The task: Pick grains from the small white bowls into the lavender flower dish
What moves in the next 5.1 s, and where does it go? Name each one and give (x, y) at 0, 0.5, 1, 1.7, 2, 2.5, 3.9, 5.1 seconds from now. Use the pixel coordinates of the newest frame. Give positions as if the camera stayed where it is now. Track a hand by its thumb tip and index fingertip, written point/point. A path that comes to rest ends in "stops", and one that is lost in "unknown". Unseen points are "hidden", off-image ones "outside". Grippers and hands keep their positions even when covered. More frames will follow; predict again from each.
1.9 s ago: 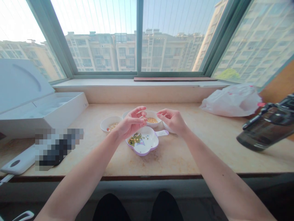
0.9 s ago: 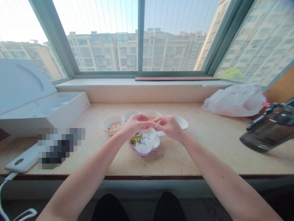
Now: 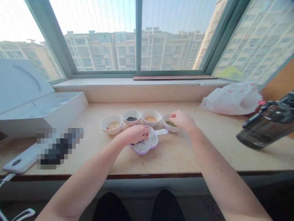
small green mung bean: hidden (149, 119) (148, 118) (149, 121) (150, 121) (164, 111) hidden hidden
small green mung bean: hidden hidden hidden hidden hidden hidden (148, 119) (164, 111)
left hand: (148, 138)/(145, 142) (153, 122)/(147, 125) stops
right hand: (172, 120)/(170, 122) (168, 116)/(167, 117) (152, 120)/(149, 116) (149, 124)/(147, 122) (149, 122)/(147, 122) (165, 111)/(164, 113) (159, 114)/(158, 115) (165, 113)/(163, 114)

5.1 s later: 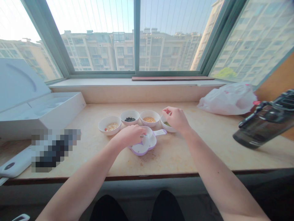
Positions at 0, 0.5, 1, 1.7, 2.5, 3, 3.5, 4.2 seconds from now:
small green mung bean: (163, 111) (166, 118) hidden hidden hidden hidden hidden hidden
small green mung bean: hidden hidden hidden (145, 119) (148, 121) (152, 118) (164, 113) hidden
left hand: (140, 136)/(142, 139) (137, 136)/(139, 141) (138, 135)/(145, 136) (148, 120)/(145, 116) (150, 121)/(149, 117) (144, 128)/(146, 130) (140, 139)/(143, 142) (141, 133)/(147, 136)
right hand: (163, 113)/(161, 114) (168, 120)/(167, 121) (166, 118)/(166, 117) (163, 115)/(163, 117) (147, 123)/(146, 123) (151, 118)/(153, 120) (165, 113)/(167, 115) (165, 117)/(165, 118)

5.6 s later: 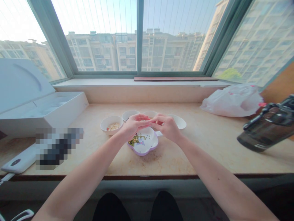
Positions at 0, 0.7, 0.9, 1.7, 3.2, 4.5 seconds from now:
small green mung bean: (151, 123) (166, 113) (168, 115) hidden hidden hidden
small green mung bean: hidden hidden hidden (150, 121) (165, 112) hidden
left hand: (152, 123)/(149, 120) (147, 135)/(150, 139) (147, 135)/(150, 139) (153, 123)/(144, 121) (149, 137)/(149, 139) (152, 118)/(151, 123)
right hand: (149, 124)/(148, 124) (167, 113)/(167, 115) (169, 116)/(168, 118) (161, 114)/(160, 115) (166, 113)/(165, 115) (150, 123)/(149, 118)

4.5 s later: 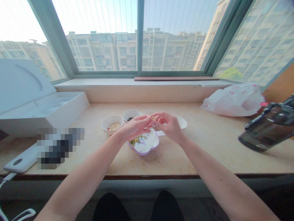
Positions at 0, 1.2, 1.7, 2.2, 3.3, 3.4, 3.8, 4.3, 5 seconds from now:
small green mung bean: (151, 118) (168, 119) hidden hidden hidden hidden hidden hidden hidden
small green mung bean: hidden hidden hidden hidden (149, 119) (148, 119) (148, 121) (151, 121) (155, 118)
left hand: (153, 118)/(152, 123) (147, 139)/(148, 140) (148, 138)/(147, 140) (151, 136)/(148, 138) (151, 118)/(146, 123) (151, 118)/(145, 123) (151, 120)/(145, 125) (138, 138)/(142, 139) (142, 139)/(144, 142)
right hand: (150, 123)/(150, 118) (170, 120)/(169, 121) (168, 113)/(166, 115) (159, 114)/(158, 116) (148, 121)/(146, 121) (148, 121)/(146, 123) (150, 122)/(147, 124) (152, 124)/(152, 125) (156, 122)/(156, 122)

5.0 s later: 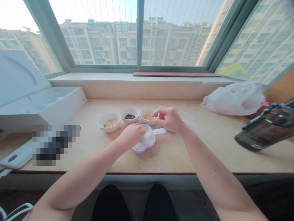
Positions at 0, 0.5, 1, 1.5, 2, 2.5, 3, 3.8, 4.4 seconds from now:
small green mung bean: (153, 116) (167, 113) hidden hidden hidden hidden hidden hidden hidden
small green mung bean: hidden hidden (145, 121) (146, 119) (145, 121) (147, 119) (147, 119) (163, 112) hidden
left hand: (139, 136)/(141, 140) (141, 125)/(146, 126) (144, 122)/(149, 119) (146, 120)/(148, 118) (146, 123)/(148, 116) (141, 135)/(142, 136) (142, 134)/(141, 137) (150, 118)/(144, 124) (148, 117)/(143, 121)
right hand: (153, 120)/(153, 120) (168, 114)/(168, 116) (156, 114)/(154, 116) (144, 119)/(145, 124) (144, 123)/(145, 125) (148, 122)/(148, 122) (148, 122)/(147, 122) (164, 112)/(164, 115) (157, 110)/(157, 112)

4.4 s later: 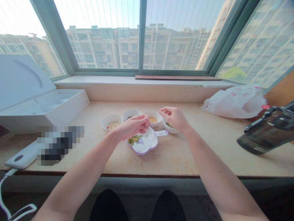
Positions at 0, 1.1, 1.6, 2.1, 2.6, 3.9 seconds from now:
small green mung bean: (147, 118) (151, 116) (157, 113) (169, 111) hidden hidden
small green mung bean: hidden hidden hidden hidden (150, 124) (152, 118)
left hand: (151, 119)/(146, 123) (150, 121)/(150, 123) (147, 136)/(147, 141) (144, 136)/(146, 139) (152, 126)/(148, 125) (142, 135)/(145, 137)
right hand: (159, 113)/(158, 115) (151, 117)/(150, 118) (157, 113)/(158, 114) (170, 111)/(171, 116) (169, 112)/(169, 115) (150, 120)/(150, 121)

